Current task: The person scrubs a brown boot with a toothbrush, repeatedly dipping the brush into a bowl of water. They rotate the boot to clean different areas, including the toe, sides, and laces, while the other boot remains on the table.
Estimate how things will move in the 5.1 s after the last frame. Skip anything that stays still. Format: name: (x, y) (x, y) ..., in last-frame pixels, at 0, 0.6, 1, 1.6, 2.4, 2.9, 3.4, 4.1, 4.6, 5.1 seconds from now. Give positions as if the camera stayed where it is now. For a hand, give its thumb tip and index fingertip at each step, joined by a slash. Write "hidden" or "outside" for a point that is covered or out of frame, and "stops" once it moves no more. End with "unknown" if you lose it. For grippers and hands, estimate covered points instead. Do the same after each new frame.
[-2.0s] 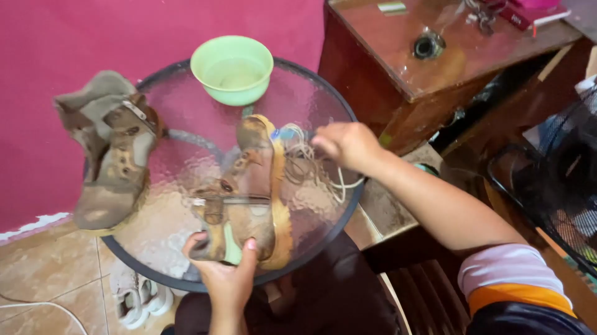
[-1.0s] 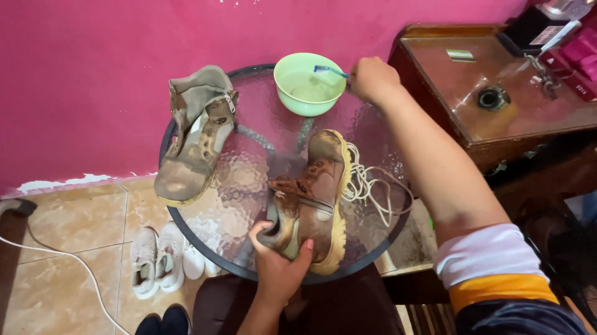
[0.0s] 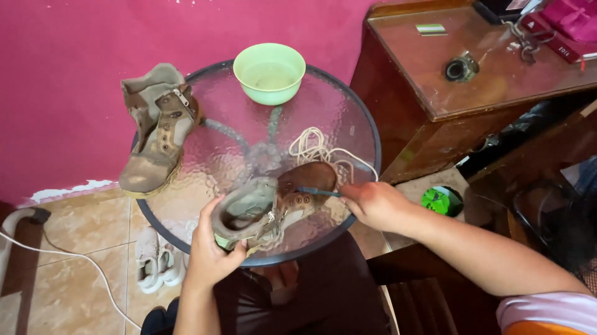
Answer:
brown leather boot: (272, 203) (268, 204) (249, 198) (246, 197) stops
blue toothbrush: (319, 192) (325, 188) (327, 158) (320, 155) (319, 152) (311, 167) (296, 192) (316, 152) (305, 171) (292, 196)
left hand: (240, 241)/(223, 198) (250, 234)/(231, 212) (224, 225)/(214, 205) (221, 220)/(212, 199) stops
right hand: (342, 201)/(352, 201) (346, 199)/(349, 199) (351, 172)/(336, 160) (346, 166)/(339, 172) (353, 164)/(334, 165) (342, 175)/(329, 172) (326, 192)/(327, 207) (353, 165)/(345, 175) (334, 186)/(329, 169) (317, 196)/(317, 202)

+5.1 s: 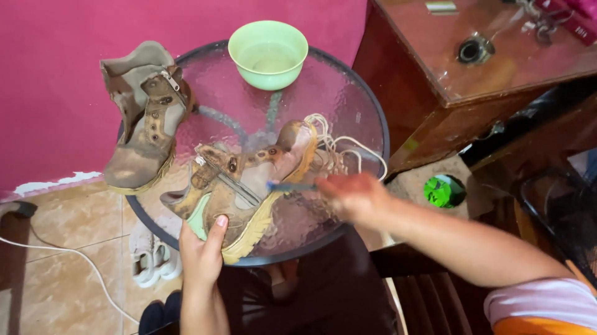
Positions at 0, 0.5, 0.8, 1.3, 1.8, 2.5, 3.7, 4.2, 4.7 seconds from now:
brown leather boot: (243, 188) (240, 186) (240, 186) (241, 186) (239, 186) (248, 188) (254, 189) (255, 190) (258, 193)
blue toothbrush: (295, 187) (301, 169) (307, 164) (316, 134) (317, 150) (326, 140) (315, 169) (319, 159) (308, 165)
left hand: (221, 216)/(207, 193) (220, 215)/(206, 191) (220, 216)/(206, 191) (220, 215)/(205, 192) (219, 215)/(203, 192) (225, 219)/(212, 198) (236, 231)/(205, 207) (236, 232)/(206, 206) (235, 235)/(213, 203)
right hand: (322, 186)/(323, 193) (324, 189)/(319, 170) (331, 176)/(314, 171) (336, 148)/(340, 152) (343, 159)/(331, 160) (346, 151)/(353, 160) (341, 182)/(333, 187) (340, 171)/(346, 175) (344, 170)/(328, 170)

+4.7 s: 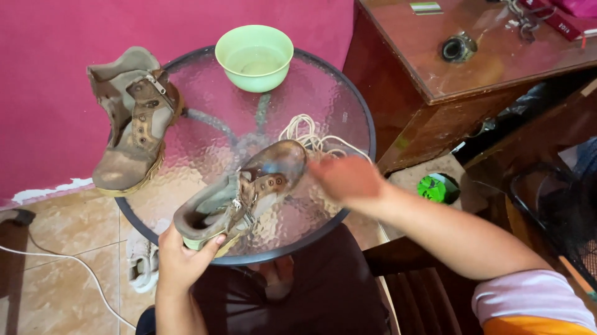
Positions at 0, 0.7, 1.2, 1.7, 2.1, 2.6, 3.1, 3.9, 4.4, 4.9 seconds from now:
brown leather boot: (244, 194) (256, 202) (260, 204) (260, 205) (256, 199) (252, 203) (215, 166) (221, 161) (225, 163) (229, 156)
blue toothbrush: (293, 165) (286, 174) (286, 177) (284, 175) (306, 153) (320, 152) (319, 134) (303, 177) (295, 185) (310, 176)
left hand: (222, 235)/(199, 204) (228, 247)/(212, 214) (230, 246)/(226, 222) (237, 247)/(226, 222) (235, 242)/(214, 211) (213, 229)/(209, 207) (190, 189)/(126, 148) (208, 150)/(164, 135) (210, 151)/(173, 127) (212, 146)/(184, 113)
right hand: (328, 169)/(313, 169) (333, 185)/(313, 175) (316, 182)/(316, 183) (314, 179)/(319, 187) (335, 153)/(332, 170) (342, 162)/(344, 159) (338, 143)/(337, 142) (323, 176)/(324, 170) (314, 180)/(315, 172) (328, 170)/(331, 162)

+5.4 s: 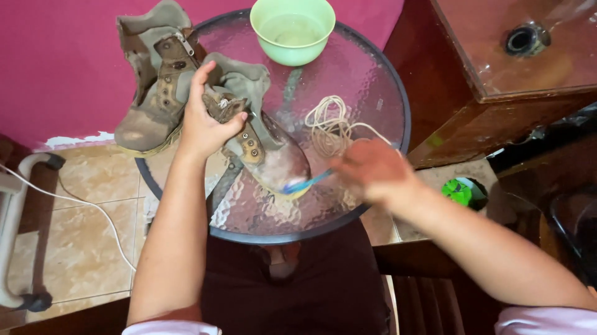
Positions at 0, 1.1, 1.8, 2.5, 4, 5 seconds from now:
brown leather boot: (254, 135) (250, 135) (267, 144) (277, 147) (296, 158) (275, 148)
blue toothbrush: (312, 181) (302, 192) (306, 196) (302, 201) (314, 188) (319, 175)
left hand: (244, 114)/(210, 59) (286, 216)/(265, 167) (285, 226)/(271, 188) (280, 234)/(272, 196) (289, 231)/(272, 212) (269, 210)/(248, 190)
right hand: (339, 175)/(341, 169) (322, 186)/(320, 179) (327, 187)/(327, 186) (322, 193)/(321, 189) (333, 185)/(334, 178) (344, 174)/(338, 169)

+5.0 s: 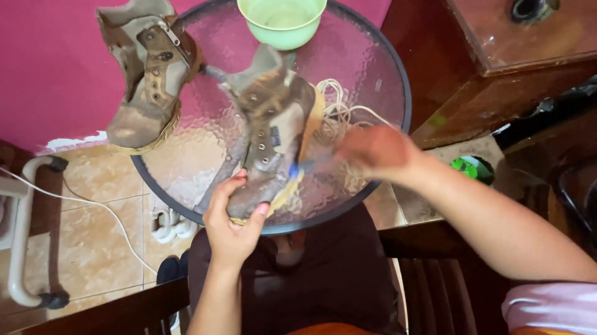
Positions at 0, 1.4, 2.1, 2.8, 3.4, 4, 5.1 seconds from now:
brown leather boot: (271, 138) (269, 138) (262, 137) (260, 136) (287, 145) (280, 140) (287, 143)
blue toothbrush: (317, 164) (315, 138) (303, 165) (298, 170) (302, 198) (296, 187) (304, 133)
left hand: (267, 202)/(245, 182) (270, 201)/(245, 180) (255, 197)/(238, 178) (253, 195)/(234, 174) (289, 216)/(257, 181) (293, 219)/(272, 182) (283, 226)/(275, 192)
right hand: (343, 162)/(336, 157) (347, 144)/(338, 136) (350, 126)/(345, 116) (326, 180)/(316, 167) (327, 200)/(322, 190) (319, 192)/(319, 183) (327, 139)/(330, 133)

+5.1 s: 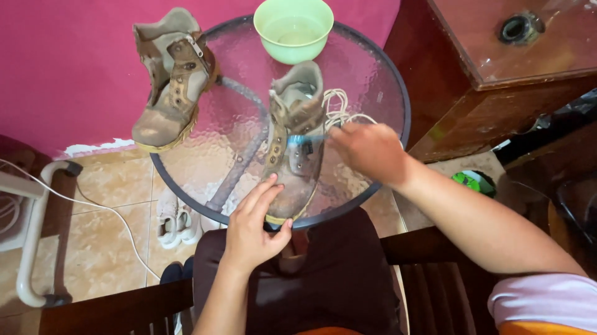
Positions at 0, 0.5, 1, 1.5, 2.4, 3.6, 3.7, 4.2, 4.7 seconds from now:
blue toothbrush: (311, 138) (308, 161) (321, 133) (303, 175) (321, 155) (320, 145) (304, 172) (316, 150) (335, 153)
left hand: (290, 222)/(283, 189) (291, 219)/(283, 188) (298, 217)/(284, 187) (304, 219)/(283, 187) (313, 226)/(295, 193) stops
right hand: (332, 143)/(334, 138) (333, 160)/(333, 155) (341, 140)/(353, 139) (326, 172)/(333, 180) (345, 162)/(337, 149) (354, 159)/(356, 154) (339, 184)/(331, 171) (355, 167)/(344, 156) (357, 164)/(351, 152)

